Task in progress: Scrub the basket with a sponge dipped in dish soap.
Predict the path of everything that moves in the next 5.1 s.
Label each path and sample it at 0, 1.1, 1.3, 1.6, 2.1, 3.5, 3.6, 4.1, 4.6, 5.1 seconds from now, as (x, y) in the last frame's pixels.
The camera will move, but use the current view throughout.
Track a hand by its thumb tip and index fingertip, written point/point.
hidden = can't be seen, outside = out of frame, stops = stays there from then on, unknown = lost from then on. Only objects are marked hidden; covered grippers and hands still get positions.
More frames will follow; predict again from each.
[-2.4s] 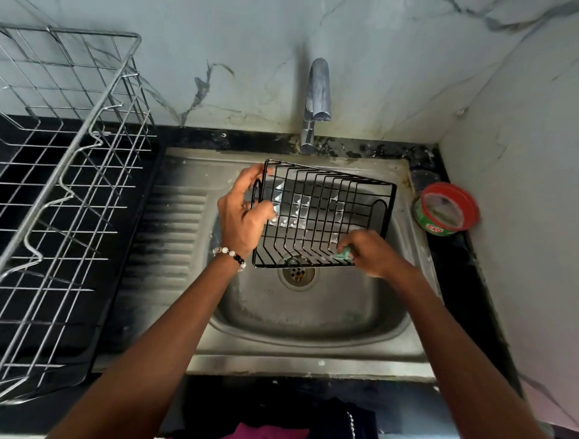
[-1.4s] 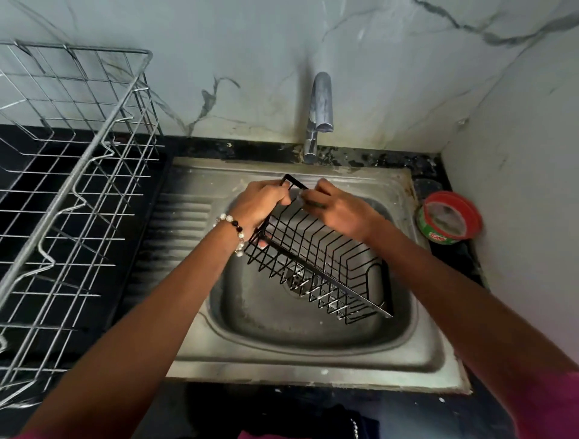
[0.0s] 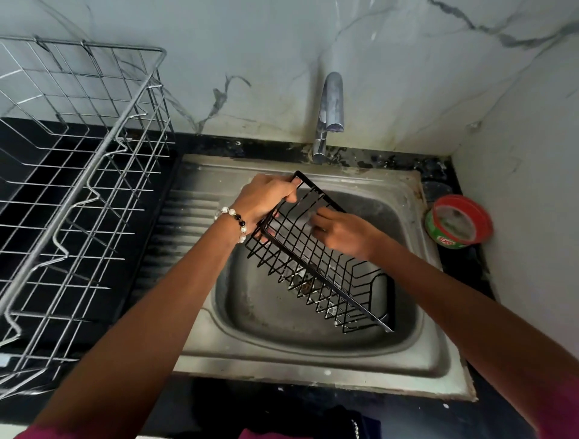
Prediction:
black wire basket: (321, 255) (317, 231) (318, 231) (325, 234) (341, 237) (334, 231) (321, 245) (323, 249) (305, 230) (304, 237)
small green sponge: hidden hidden (340, 287) (321, 259) (269, 226) (289, 263) (306, 247) (351, 187) hidden hidden
left hand: (298, 199)/(306, 185) (289, 196)/(298, 161) (283, 201)/(289, 165) (284, 206)/(288, 174) (275, 206)/(281, 193) (280, 196)/(282, 196) (286, 189)/(285, 197) (318, 204)/(306, 221) (299, 174)/(300, 198) (294, 182)/(294, 205)
right hand: (336, 234)/(329, 237) (349, 264)/(341, 262) (345, 286)/(334, 285) (329, 253)/(319, 249) (271, 232)/(262, 225) (274, 251)/(281, 260) (287, 239)/(288, 241) (336, 189)/(336, 186) (350, 217)/(334, 192) (348, 218)/(338, 201)

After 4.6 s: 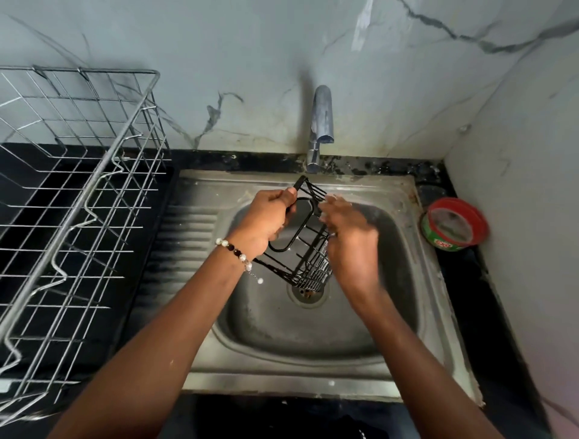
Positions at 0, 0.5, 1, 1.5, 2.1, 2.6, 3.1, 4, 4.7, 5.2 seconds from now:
black wire basket: (301, 240) (301, 247) (295, 244) (296, 245) (302, 243) (302, 236) (308, 254) (326, 232) (319, 235) (321, 230)
small green sponge: hidden hidden hidden hidden (300, 218) (360, 210) (354, 217) (344, 230) (330, 227) (356, 218)
left hand: (293, 185)/(295, 209) (288, 193)/(289, 216) (285, 195)/(284, 219) (282, 190)/(281, 230) (287, 189)/(276, 231) (272, 199)/(263, 233) (275, 207)/(281, 229) (298, 210)/(301, 232) (295, 216)/(298, 233) (295, 212)/(299, 227)
right hand: (345, 225)/(328, 202) (343, 226)/(332, 210) (328, 244)/(308, 242) (333, 232)/(308, 206) (328, 248)/(299, 219) (367, 211)/(358, 195) (313, 210)/(330, 222) (329, 242)/(313, 202) (342, 237)/(313, 221) (378, 237)/(358, 192)

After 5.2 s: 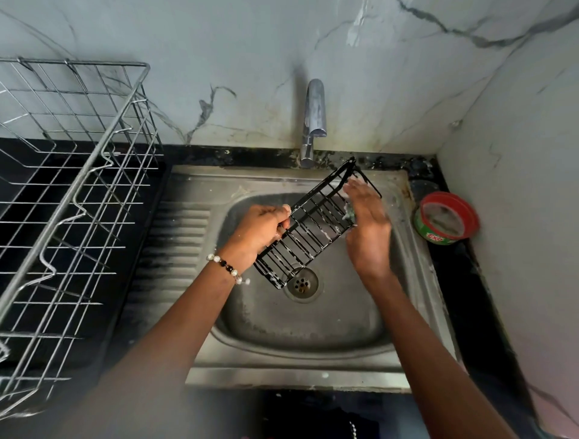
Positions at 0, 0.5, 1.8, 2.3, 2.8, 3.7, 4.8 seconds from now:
black wire basket: (314, 224) (309, 224) (321, 230) (309, 236) (303, 240) (297, 241) (292, 235)
left hand: (288, 207)/(292, 221) (285, 207)/(287, 222) (296, 175)/(301, 208) (288, 175)/(297, 200) (273, 176)/(278, 198) (243, 186)/(240, 200) (227, 186)/(222, 197)
right hand: (371, 231)/(351, 186) (387, 212)/(361, 170) (359, 167)/(359, 184) (362, 217)/(344, 175) (359, 208)/(334, 197) (363, 215)/(354, 192) (366, 227)/(357, 223)

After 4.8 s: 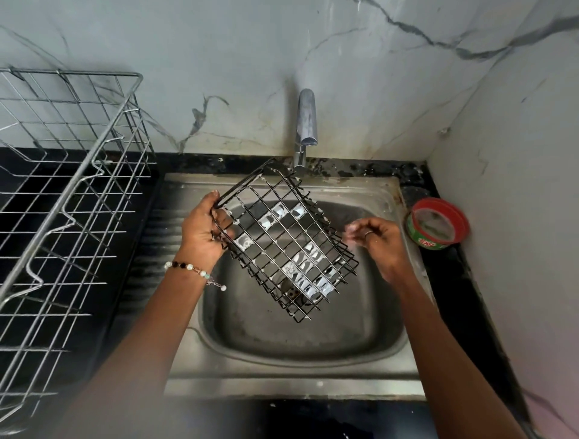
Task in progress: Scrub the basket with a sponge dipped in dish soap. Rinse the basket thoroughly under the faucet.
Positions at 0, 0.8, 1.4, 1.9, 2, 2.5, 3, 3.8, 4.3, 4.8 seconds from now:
black wire basket: (285, 243) (254, 252) (267, 250) (276, 253) (273, 251) (270, 248) (286, 256) (295, 251) (294, 250) (306, 259)
small green sponge: hidden hidden (306, 226) hidden hidden hidden (303, 240) (436, 215) (429, 227) (429, 227)
left hand: (220, 194)/(214, 206) (192, 218)/(193, 223) (211, 204)/(207, 217) (215, 205)/(211, 215) (212, 203)/(208, 214) (205, 206)/(203, 217) (219, 222)/(220, 229) (236, 214)/(238, 220) (235, 196)/(230, 212) (266, 191)/(266, 198)
right hand: (359, 233)/(349, 229) (321, 259)/(312, 244) (308, 230)/(298, 216) (331, 231)/(318, 221) (343, 250)/(326, 235) (357, 274)/(337, 240) (316, 262)/(304, 242) (432, 218)/(436, 211) (314, 228)/(315, 206) (317, 230)/(321, 217)

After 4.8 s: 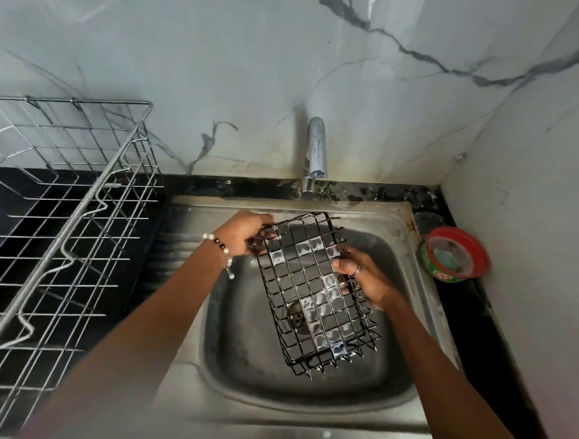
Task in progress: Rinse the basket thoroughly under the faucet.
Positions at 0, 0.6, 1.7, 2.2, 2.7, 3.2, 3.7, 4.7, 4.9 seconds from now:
black wire basket: (314, 291) (313, 291) (310, 267) (297, 253) (303, 256) (305, 265) (304, 275) (290, 275) (290, 272)
chrome faucet handle: (308, 194) (307, 182) (289, 193) stops
left hand: (273, 218)/(273, 226) (285, 205)/(308, 180) (284, 256)/(277, 256) (287, 249)/(271, 231) (293, 259)/(280, 238) (298, 270)/(284, 249) (297, 283)/(274, 251) (295, 278)/(264, 250) (295, 276)/(265, 248)
right hand: (326, 263)/(330, 246) (326, 261)/(328, 256) (323, 243)/(324, 237) (309, 225)/(329, 191) (291, 234)/(303, 199) (284, 246)/(287, 210) (301, 228)/(300, 204) (299, 200)/(291, 196) (302, 202)/(295, 200)

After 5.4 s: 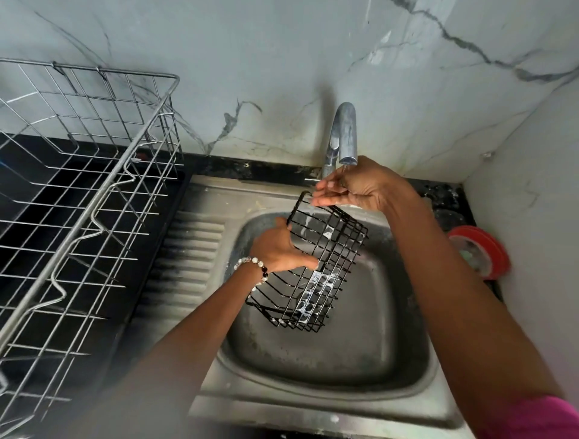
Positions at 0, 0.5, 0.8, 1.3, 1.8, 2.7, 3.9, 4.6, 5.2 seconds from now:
black wire basket: (309, 264) (298, 264) (290, 267) (294, 268) (303, 261) (305, 264) (308, 261) (314, 264) (325, 267)
left hand: (317, 264)/(296, 237) (315, 261)/(284, 222) (309, 259)/(269, 225) (312, 260)/(275, 237) (305, 259)/(281, 233) (299, 262)/(278, 241) (294, 265)/(278, 244) (306, 264)/(286, 243) (322, 265)/(299, 242)
right hand: (332, 196)/(321, 192) (340, 196)/(324, 197) (330, 194)/(313, 195) (325, 194)/(311, 195) (328, 203)/(311, 205) (340, 195)/(326, 196) (326, 197)/(311, 199) (323, 198)/(307, 197) (337, 200)/(322, 197)

